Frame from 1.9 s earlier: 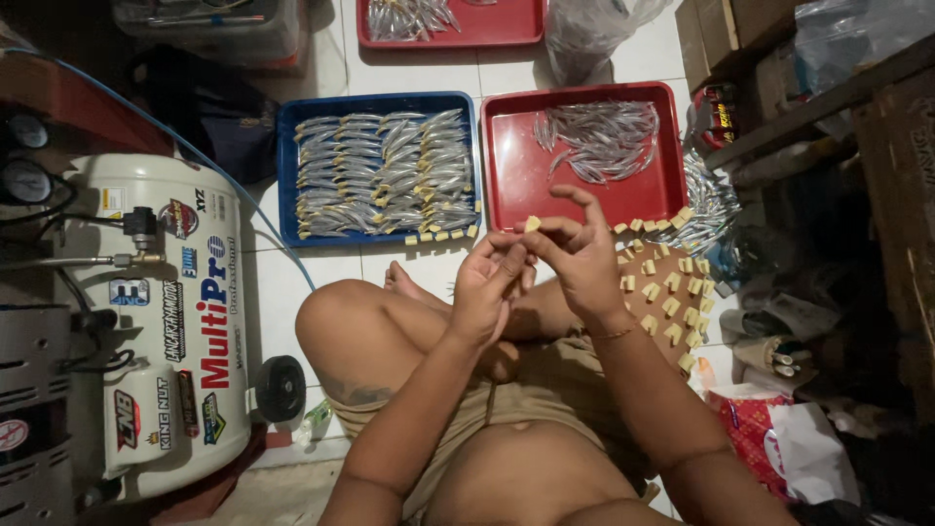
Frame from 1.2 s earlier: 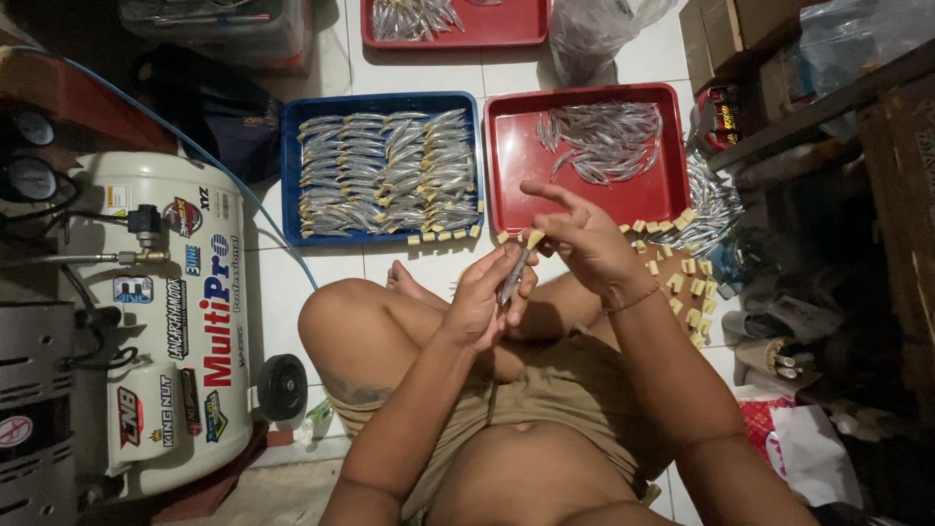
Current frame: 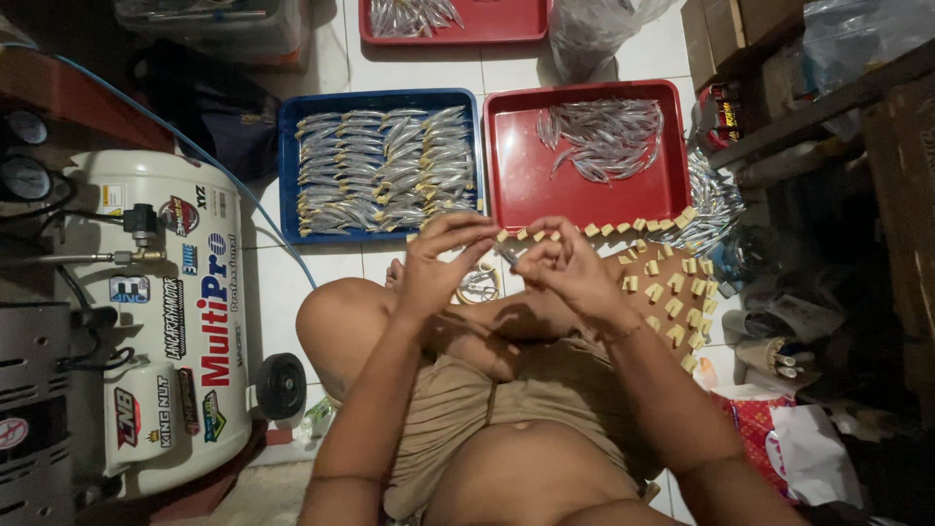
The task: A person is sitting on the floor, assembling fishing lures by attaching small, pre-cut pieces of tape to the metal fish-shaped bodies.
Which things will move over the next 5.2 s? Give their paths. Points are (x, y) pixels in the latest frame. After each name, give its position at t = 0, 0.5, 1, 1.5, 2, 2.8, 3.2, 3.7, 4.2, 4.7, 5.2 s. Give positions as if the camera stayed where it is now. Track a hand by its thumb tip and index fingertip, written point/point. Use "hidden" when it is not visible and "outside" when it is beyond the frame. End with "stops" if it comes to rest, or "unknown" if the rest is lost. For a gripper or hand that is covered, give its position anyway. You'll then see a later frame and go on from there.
silver fish-shaped lure: (505, 253) (305, 181) (310, 209) hidden hidden hidden hidden hidden hidden hidden hidden
silver fish-shaped lure: hidden hidden hidden (559, 145) (539, 219) (532, 254) (533, 266) (537, 252) (517, 244) (521, 242) (531, 261)
small yellow tape piece: (492, 235) (366, 216) (292, 204) hidden hidden hidden hidden hidden hidden hidden hidden
small yellow tape piece: (690, 213) (690, 213) (690, 213) (690, 213) (690, 213) (690, 213) (690, 213) (690, 213) (687, 212) (690, 205) (598, 216)
left hand: (496, 245)/(494, 229) (298, 184)/(295, 179) (301, 212)/(296, 209) (352, 197)/(348, 185) (547, 208)/(548, 177) (537, 263)/(532, 241) (552, 278)/(550, 252) (541, 251)/(546, 238) (513, 243)/(517, 219) (515, 245)/(519, 221) (522, 259)/(533, 242)
right hand: (519, 270)/(529, 226) (676, 139)/(694, 127) (605, 170)/(612, 149) (564, 153)/(554, 143) (532, 213)/(550, 184) (529, 261)/(547, 227) (545, 270)/(579, 238) (571, 223)/(594, 195) (681, 201)/(698, 202) (690, 205)/(703, 190) (598, 222)/(603, 200)

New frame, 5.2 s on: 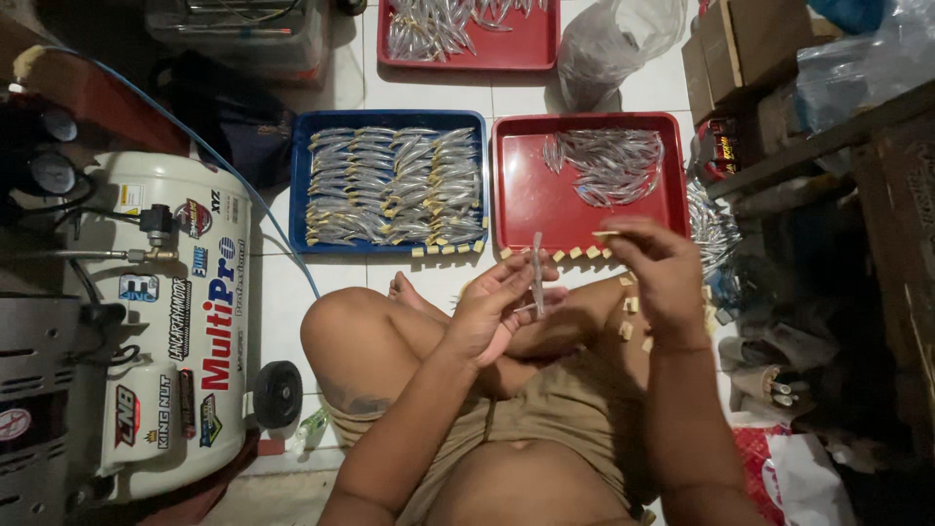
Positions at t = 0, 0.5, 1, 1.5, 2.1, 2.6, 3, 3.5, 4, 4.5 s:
silver fish-shaped lure: (538, 275) (539, 303) (539, 312) (537, 310) (532, 311) (519, 274) (517, 278) (519, 279) (525, 283) (517, 280)
small yellow tape piece: (605, 234) (542, 260) (543, 264) (540, 263) (535, 253) (531, 247) (530, 250) (534, 251) (544, 260) (541, 251)
left hand: (530, 272)/(540, 256) (532, 291)/(551, 282) (535, 294)/(549, 291) (533, 295)/(546, 288) (532, 289)/(547, 295) (522, 271)/(522, 258) (528, 275)/(522, 265) (530, 277)/(525, 265) (540, 293)/(538, 281) (528, 276)/(529, 264)
right hand: (604, 240)/(609, 219) (548, 260)/(551, 245) (541, 268)/(543, 259) (538, 270)/(539, 254) (541, 286)/(552, 277) (545, 263)/(534, 267) (543, 256)/(550, 247) (541, 250)/(573, 215) (547, 264)/(566, 231) (526, 263)/(572, 219)

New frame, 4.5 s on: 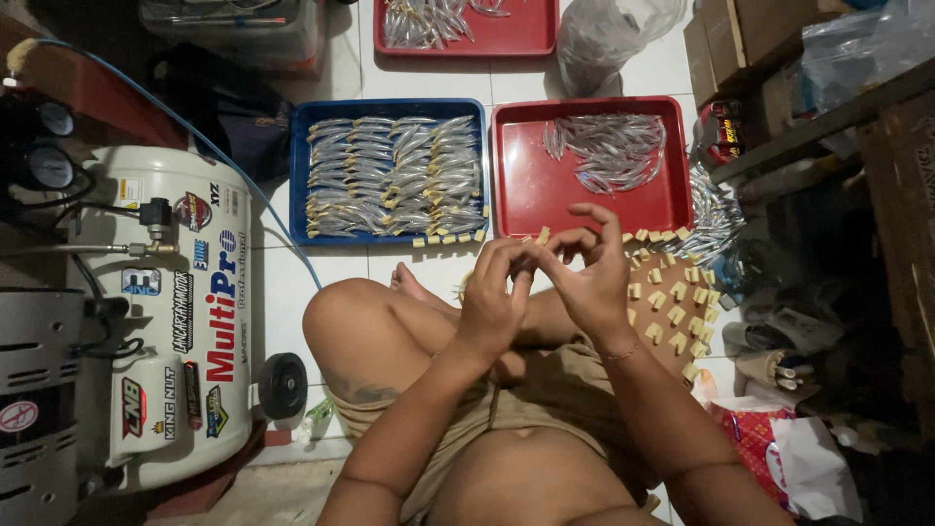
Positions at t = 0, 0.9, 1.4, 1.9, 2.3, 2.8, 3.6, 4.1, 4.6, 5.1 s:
silver fish-shaped lure: (519, 266) (518, 261) (523, 258) (535, 265) (526, 270) (519, 277) (528, 261) (519, 270) (354, 198) (325, 217)
small yellow tape piece: (542, 237) (542, 233) (547, 230) (554, 241) (543, 232) (544, 240) (528, 229) (508, 243) (380, 225) (308, 214)
left hand: (530, 261)/(530, 249) (534, 258)/(529, 243) (538, 258)/(532, 241) (549, 264)/(544, 248) (520, 251)/(530, 255) (517, 252)/(540, 258) (522, 245)/(537, 243) (510, 247)/(516, 238) (376, 177)/(380, 171) (310, 214)/(310, 211)
right hand: (527, 249)/(573, 203) (547, 239)/(584, 234) (538, 242)/(573, 204) (558, 220)/(579, 206) (535, 243)/(565, 199) (562, 215)/(552, 184) (566, 225)/(588, 204) (532, 277)/(543, 250) (541, 197)/(554, 176) (584, 196)/(592, 180)

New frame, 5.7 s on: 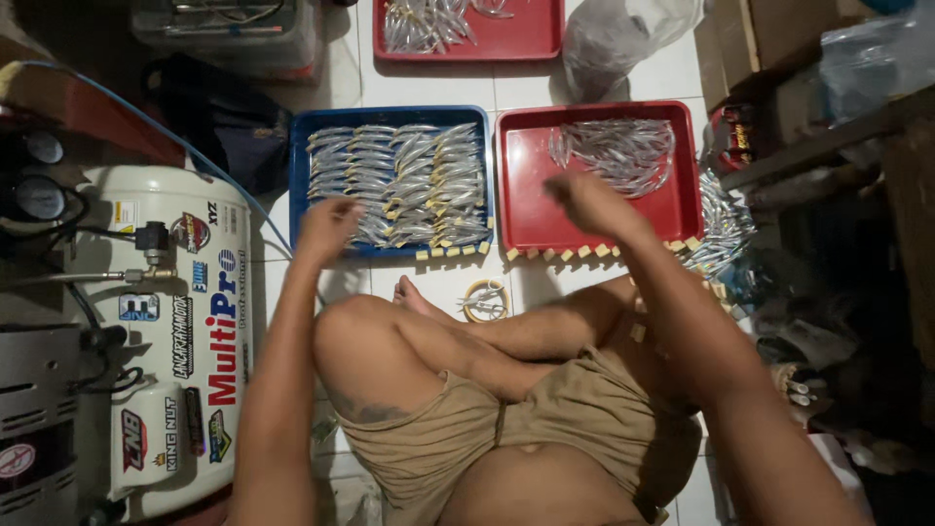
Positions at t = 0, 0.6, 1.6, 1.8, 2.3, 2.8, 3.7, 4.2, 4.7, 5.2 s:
silver fish-shaped lure: (555, 187) (560, 303) (560, 315) (561, 319) (519, 295) (536, 300) (512, 289) (564, 303) (560, 343) (555, 345)
small yellow tape piece: (692, 243) (692, 243) (692, 243) (692, 243) (692, 243) (692, 243) (664, 266) (637, 288) (575, 298) (567, 302)
left hand: (361, 209)/(360, 205) (547, 282)/(566, 279) (553, 310)/(564, 301) (555, 312)/(566, 306) (520, 303)/(524, 284) (531, 299)/(539, 287) (515, 288)/(521, 271) (552, 295)/(574, 291) (556, 312)/(584, 322) (555, 315)/(576, 326)
right hand: (570, 204)/(552, 195) (566, 315)/(581, 298) (580, 309)/(595, 303) (586, 304)/(597, 294) (734, 272)/(744, 265) (733, 256)/(739, 250) (706, 221)/(716, 214) (639, 299)/(651, 277) (573, 304)/(578, 291) (566, 311)/(568, 299)

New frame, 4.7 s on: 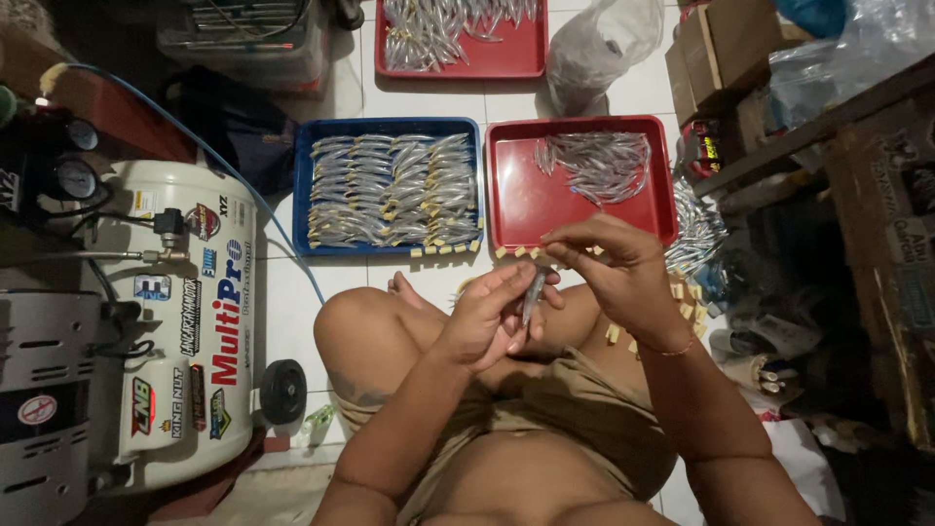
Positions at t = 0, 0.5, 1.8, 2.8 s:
silver fish-shaped lure: (532, 295) (528, 299) (517, 265) (522, 271)
left hand: (527, 267)/(553, 278) (527, 271)/(547, 283) (525, 263)/(522, 252) (536, 271)/(534, 261)
right hand: (539, 250)/(542, 238) (534, 257)/(534, 246) (548, 244)/(545, 243) (538, 245)/(564, 216)

